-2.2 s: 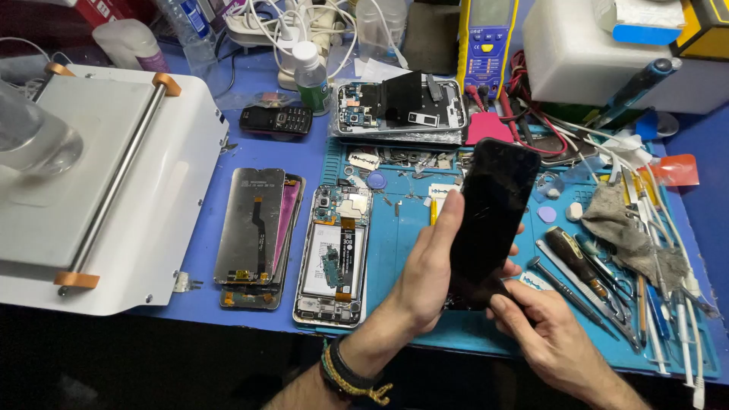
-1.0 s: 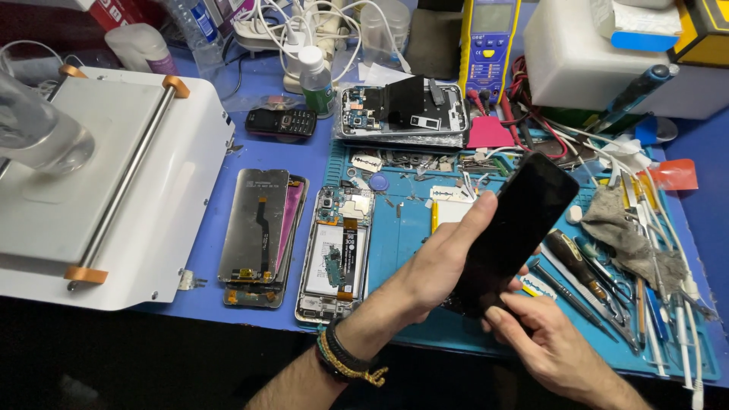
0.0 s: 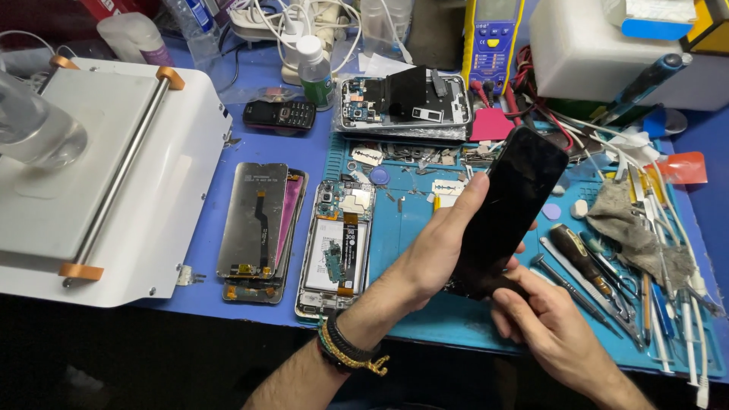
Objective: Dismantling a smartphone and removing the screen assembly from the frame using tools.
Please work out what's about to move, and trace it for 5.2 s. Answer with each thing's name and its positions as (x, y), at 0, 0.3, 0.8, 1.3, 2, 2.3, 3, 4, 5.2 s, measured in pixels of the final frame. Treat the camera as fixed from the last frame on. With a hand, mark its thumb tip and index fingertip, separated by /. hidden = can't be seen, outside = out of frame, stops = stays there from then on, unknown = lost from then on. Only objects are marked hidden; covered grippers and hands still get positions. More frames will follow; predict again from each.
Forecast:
black smartphone with cracked screen: (508, 213) (495, 205) (449, 200) (446, 207) (479, 210) (459, 225) (447, 240) stops
flat black plastic pry tool: (503, 285) (509, 277) (505, 266) (500, 269) (495, 274) (494, 285) hidden hidden hidden
left hand: (475, 177)/(527, 219) (454, 183)/(516, 212) (406, 184)/(482, 193) (405, 189)/(480, 200) (436, 184)/(503, 211) (411, 205)/(492, 222) (400, 234)/(479, 243) (396, 225)/(476, 236) (397, 218)/(478, 238)
right hand: (503, 298)/(482, 281) (503, 291)/(494, 299) (499, 278)/(495, 294) (508, 273)/(496, 277) (496, 286)/(481, 286) (493, 301)/(482, 271) (489, 308)/(481, 274) (488, 306)/(477, 291) (496, 313)/(477, 293)

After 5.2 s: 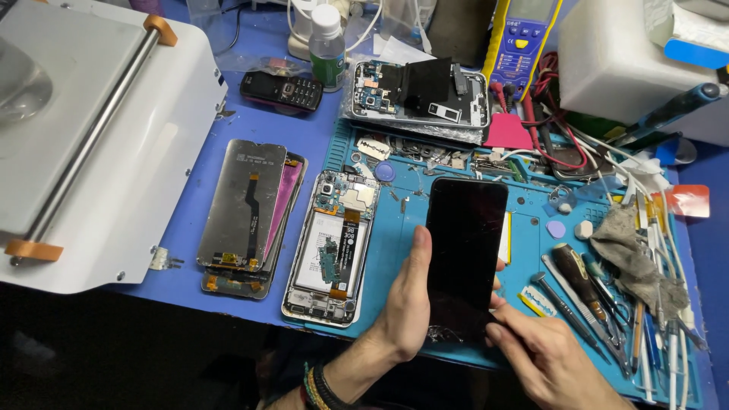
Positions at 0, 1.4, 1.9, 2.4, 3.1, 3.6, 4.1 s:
black smartphone with cracked screen: (464, 261) (460, 261) (445, 244) (458, 251) (458, 253) (459, 273) (476, 288)
flat black plastic pry tool: hidden (499, 315) (501, 317) (506, 324) (505, 338) (495, 328) hidden
left hand: (414, 232)/(496, 261) (407, 236)/(493, 259) (397, 232)/(481, 245) (414, 227)/(493, 247) (415, 226)/(498, 253) (399, 258)/(495, 268) (429, 257)/(510, 291)
right hand: (497, 336)/(479, 313) (497, 331)/(487, 329) (497, 324)/(489, 322) (510, 330)/(500, 344) (518, 347)/(504, 361) (497, 344)/(496, 343) (497, 370)/(506, 372)

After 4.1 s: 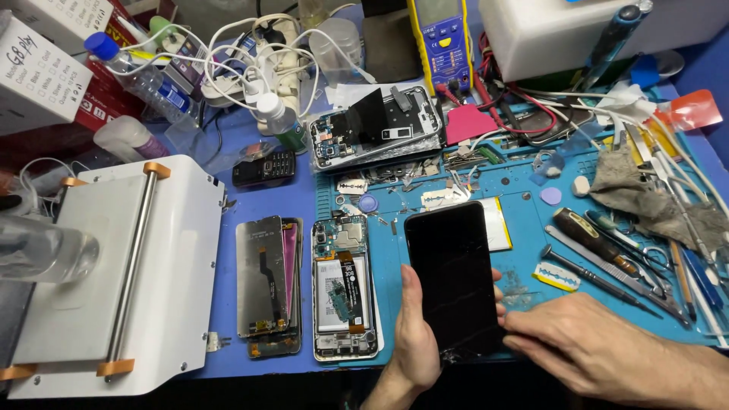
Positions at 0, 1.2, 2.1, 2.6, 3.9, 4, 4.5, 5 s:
black smartphone with cracked screen: (453, 281) (446, 272) (457, 282) (441, 272) (438, 274) (440, 275) (427, 269) (430, 271)
left hand: (399, 269)/(491, 273) (389, 264)/(486, 264) (402, 257)/(495, 277) (387, 262)/(481, 263) (382, 272)/(476, 262) (383, 272)/(479, 265) (373, 266)/(470, 256) (374, 269)/(469, 257)
right hand: (517, 350)/(527, 350) (513, 334)/(510, 335) (522, 358)/(525, 356) (510, 335)/(495, 329) (505, 327)/(505, 326) (506, 325)/(503, 326) (510, 326)/(502, 318) (504, 319)/(502, 318)

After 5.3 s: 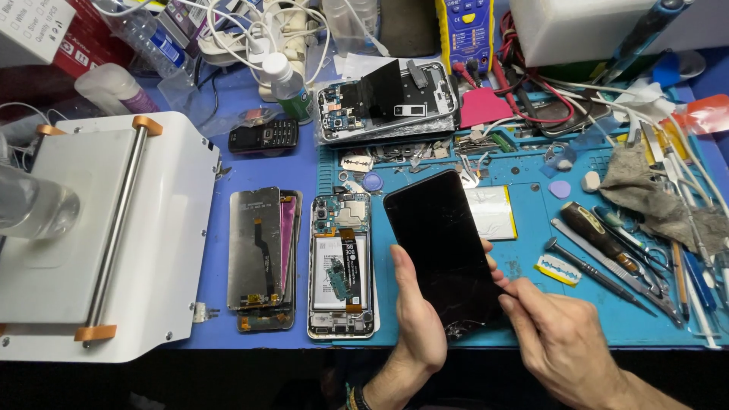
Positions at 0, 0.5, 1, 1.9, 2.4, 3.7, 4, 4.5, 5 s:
black smartphone with cracked screen: (445, 255) (441, 245) (443, 246) (443, 240) (453, 251) (487, 290) (486, 284) (481, 287) (483, 298)
flat black plastic pry tool: (506, 300) (507, 302) (517, 311) (512, 306) (523, 328) (595, 286) (608, 308) (618, 347) (617, 360)
left hand: (388, 250)/(485, 247) (389, 236)/(477, 236) (394, 237)/(481, 239) (393, 239)/(484, 244) (404, 234)/(493, 253) (538, 328)/(521, 272) (535, 309)/(520, 281) (533, 299)/(518, 282) (539, 312)/(518, 292)
right hand: (506, 303)/(498, 296) (508, 318)/(504, 313) (523, 323)/(502, 312) (512, 312)/(502, 310) (530, 346)/(512, 321) (591, 291)/(588, 270) (596, 305)/(581, 308) (603, 360)/(602, 314) (590, 358)/(596, 322)

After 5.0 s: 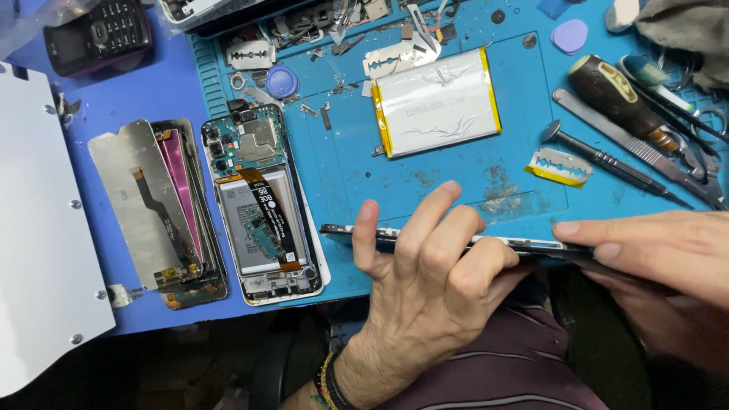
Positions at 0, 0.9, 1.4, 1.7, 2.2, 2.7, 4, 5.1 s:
flat black plastic pry tool: (621, 273) (615, 262) outside outside outside stops
left hand: (529, 246)/(501, 240) (550, 255)/(495, 245) (554, 256)/(492, 252) (562, 261)/(494, 251) (564, 253)/(498, 249) (569, 254)/(493, 250) (576, 256)/(509, 231) (569, 245)/(503, 253)
right hand: (589, 283)/(606, 247) (584, 255)/(593, 242) outside outside outside outside outside (665, 270)/(623, 242)

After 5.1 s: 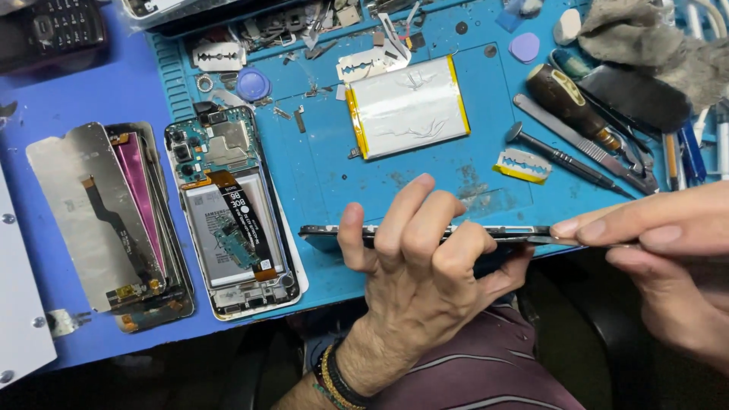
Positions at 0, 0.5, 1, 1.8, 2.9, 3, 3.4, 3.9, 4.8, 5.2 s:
black smartphone with cracked screen: (431, 237) (436, 233) (441, 227) (442, 236) (436, 216) (436, 217) (436, 220) (431, 222) (437, 219) (437, 221)
metal spudger: (604, 240) (611, 246) (645, 177) (594, 154) (694, 138) (695, 139) (649, 127) (635, 132) (671, 199) (614, 156)
left hand: (535, 229)/(476, 235) (535, 227)/(485, 231) (553, 245)/(495, 214) (549, 235)/(496, 223) (546, 232)/(547, 201) (548, 237)/(544, 202) (530, 216)/(539, 210) (528, 217)/(534, 208) (548, 228)/(543, 205) (527, 213)/(536, 219)
right hand: (617, 254)/(580, 232) (610, 252)/(641, 260) (571, 215)/(559, 201) (559, 215)/(557, 196) (606, 174)/(587, 169) (603, 175)/(587, 173) (564, 192)/(561, 181) (559, 197)/(555, 187) (620, 205)/(628, 200) (555, 208)/(552, 198)

